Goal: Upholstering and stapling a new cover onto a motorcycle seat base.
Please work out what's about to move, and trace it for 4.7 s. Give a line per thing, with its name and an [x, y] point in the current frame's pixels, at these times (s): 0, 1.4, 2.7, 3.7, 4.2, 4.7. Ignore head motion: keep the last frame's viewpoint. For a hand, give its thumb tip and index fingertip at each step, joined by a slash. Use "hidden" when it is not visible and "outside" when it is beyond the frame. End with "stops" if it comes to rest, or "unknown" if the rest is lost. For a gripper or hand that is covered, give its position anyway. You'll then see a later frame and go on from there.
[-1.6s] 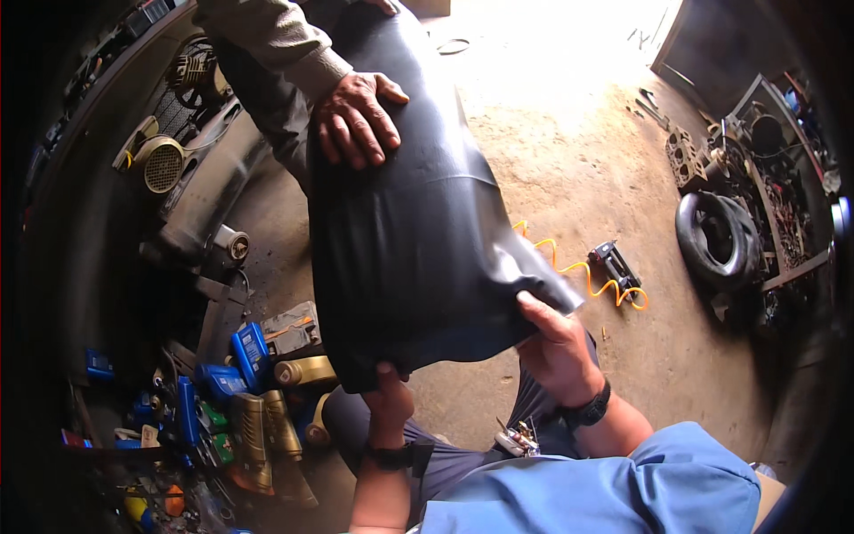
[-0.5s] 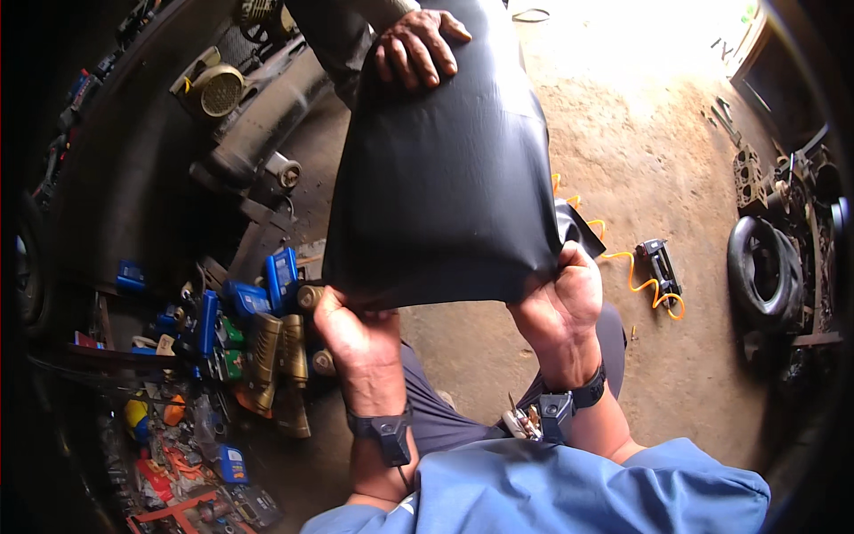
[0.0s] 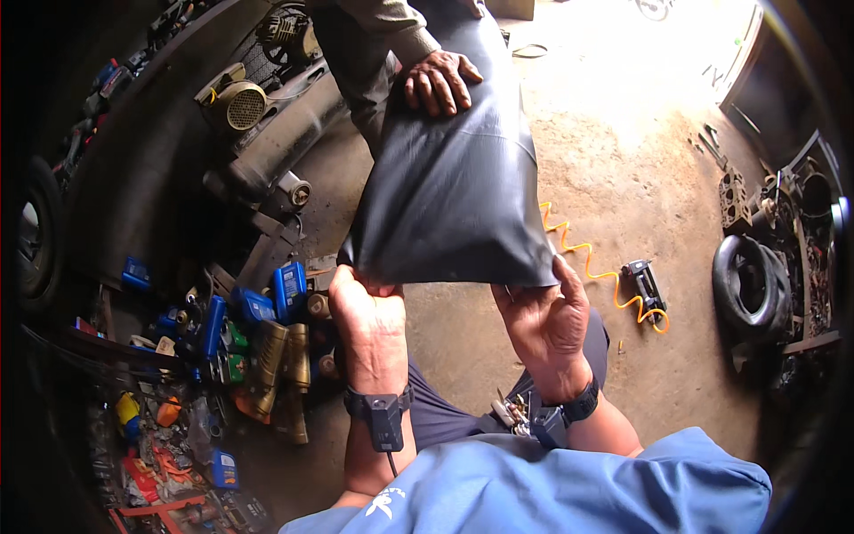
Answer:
motorcycle seat with black vinyl cover: [451, 167] [436, 167] [453, 193] [453, 159] [454, 169] [453, 187]
left hand: [353, 257]/[364, 241] [365, 264]/[376, 241] [410, 308]/[403, 294] [391, 289]/[394, 272] [381, 289]/[392, 268] [411, 271]/[400, 255]
right hand: [554, 260]/[532, 239] [518, 265]/[489, 246] [503, 289]/[498, 249] [497, 274]/[494, 250] [501, 297]/[496, 288] [512, 267]/[502, 251]

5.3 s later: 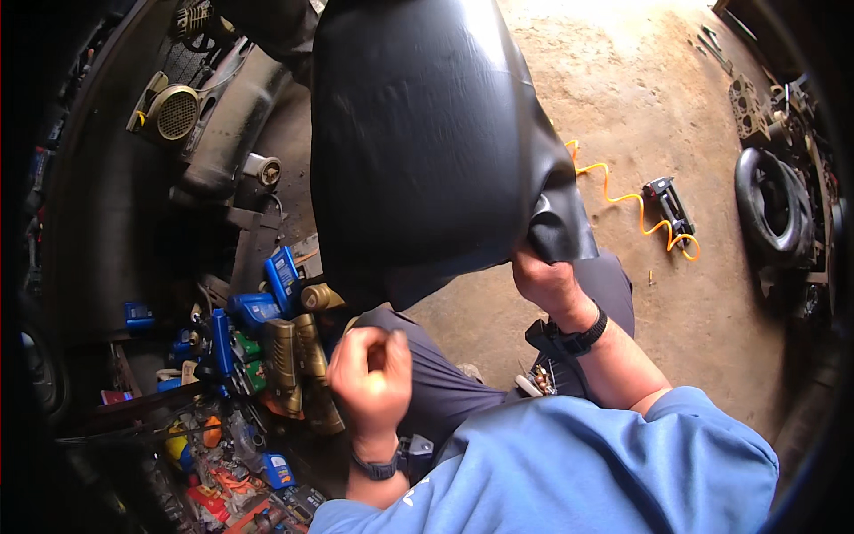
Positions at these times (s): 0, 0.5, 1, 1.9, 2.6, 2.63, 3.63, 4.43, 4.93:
motorcycle seat with black vinyl cover: [424, 133] [420, 146] [416, 159] [426, 159] [428, 145] [427, 149] [404, 141] [411, 96] [399, 119]
left hand: [413, 331]/[391, 333] [425, 299]/[424, 301] [431, 325]/[436, 312] [443, 311]/[445, 305] [403, 262]/[409, 234] [402, 261]/[407, 236] [431, 249]/[422, 222] [430, 267]/[411, 232] [420, 264]/[413, 241]
right hand: [523, 243]/[500, 216] [522, 244]/[496, 230] [498, 301]/[475, 280] [468, 286]/[447, 278] [457, 279]/[432, 266] [457, 280]/[433, 267] [459, 253]/[430, 236] [457, 256]/[439, 253] [518, 111]/[355, 88]

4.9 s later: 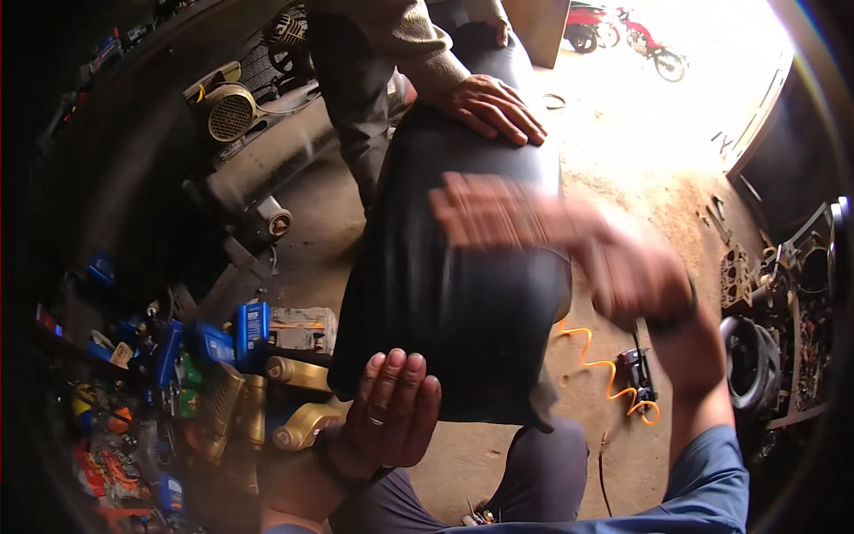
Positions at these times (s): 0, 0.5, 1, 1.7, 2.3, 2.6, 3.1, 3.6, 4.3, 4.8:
motorcycle seat with black vinyl cover: [454, 260] [443, 275] [444, 250] [487, 220] [471, 211] [471, 206] [473, 222] [468, 232] [465, 251] [461, 257]
left hand: [424, 395]/[428, 375] [434, 394]/[438, 372] [423, 397]/[422, 383] [472, 186]/[466, 123] [415, 398]/[429, 327] [438, 447]/[425, 374] [417, 417]/[421, 395] [444, 450]/[437, 429] [437, 454]/[458, 439] [439, 453]/[460, 439]
right hand: [584, 323]/[458, 240] [423, 255]/[399, 202] [435, 445]/[379, 354] [442, 434]/[394, 394] [454, 442]/[417, 415] [460, 469]/[445, 443] [467, 492]/[472, 449] [461, 492]/[469, 457] [496, 134]/[465, 105] [452, 237]/[432, 172]

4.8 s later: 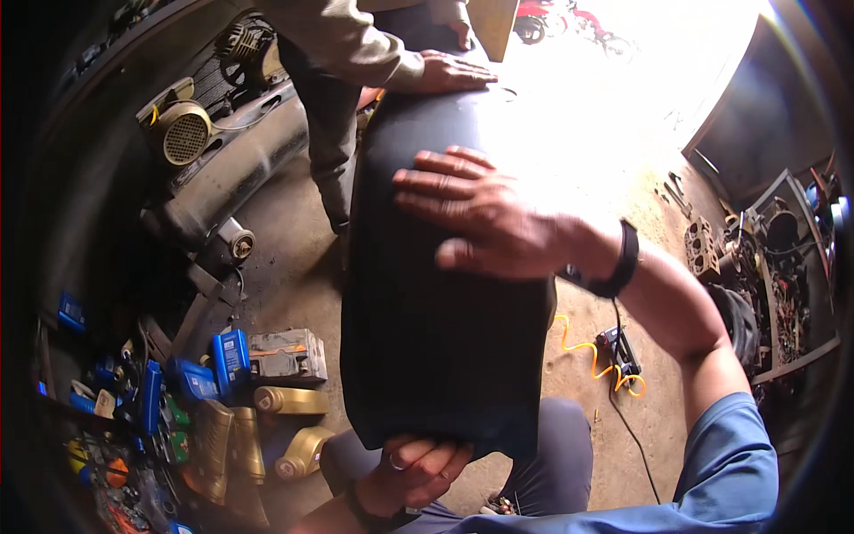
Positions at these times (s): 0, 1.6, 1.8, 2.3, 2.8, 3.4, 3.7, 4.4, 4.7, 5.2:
motorcycle seat with black vinyl cover: [447, 274] [450, 314] [449, 316] [451, 322] [457, 327] [444, 295] [441, 299] [477, 305] [476, 299] [497, 291]
left hand: [453, 463]/[471, 446] [486, 382]/[523, 384] [472, 390]/[509, 390] [477, 386]/[514, 381] [424, 416]/[422, 381] [428, 408]/[425, 382] [415, 405]/[409, 379] [444, 420]/[428, 402] [439, 423]/[429, 400] [429, 396]/[425, 405]
right hand: [438, 256]/[408, 190] [462, 459]/[455, 427] [465, 452]/[451, 438] [467, 445]/[448, 432] [473, 440]/[460, 431] [469, 422]/[454, 402] [467, 414]/[457, 389] [502, 409]/[468, 359] [497, 407]/[464, 361] [514, 438]/[487, 406]

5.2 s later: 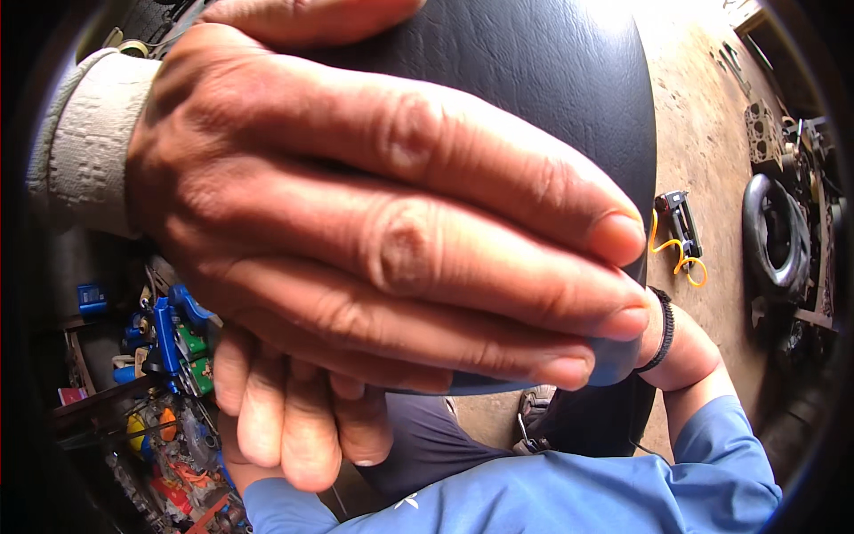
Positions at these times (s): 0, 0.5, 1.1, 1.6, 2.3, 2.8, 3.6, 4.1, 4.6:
motorcycle seat with black vinyl cover: [514, 80] [515, 81] [463, 48] outside outside outside outside outside outside
left hand: [363, 313]/[350, 336] [377, 297]/[336, 297] [405, 342]/[359, 347] [417, 341]/[345, 337] outside unknown
right hand: [552, 367]/[509, 308] [510, 360]/[468, 299] [574, 271]/[527, 237] outside outside unknown

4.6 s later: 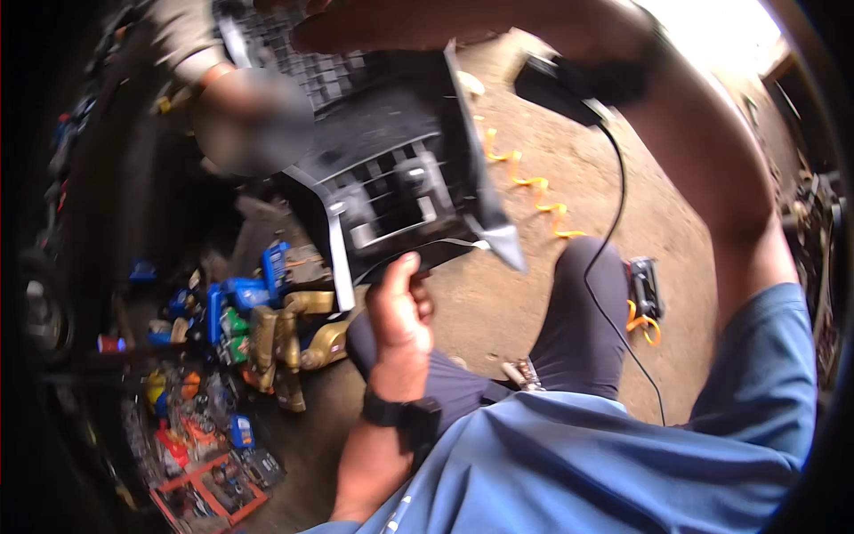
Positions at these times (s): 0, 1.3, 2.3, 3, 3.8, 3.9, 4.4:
motorcycle seat with black vinyl cover: [374, 133] [405, 129] [426, 129] [437, 139] [436, 155] [434, 154] [441, 150]
pneumatic staple gun with orange hose: [645, 290] [671, 261] [509, 209] [499, 233] [492, 254] [494, 254] [475, 244]
left hand: [417, 248]/[423, 265] [416, 252]/[408, 285] [429, 240]/[426, 235] [442, 249]/[443, 241] [420, 269]/[409, 256] stops
right hand: [331, 12]/[314, 3] [718, 311]/[653, 236] [501, 252]/[513, 244] [461, 270]/[491, 274] [450, 283]/[481, 283] [447, 285]/[480, 284] [422, 272]/[449, 282]

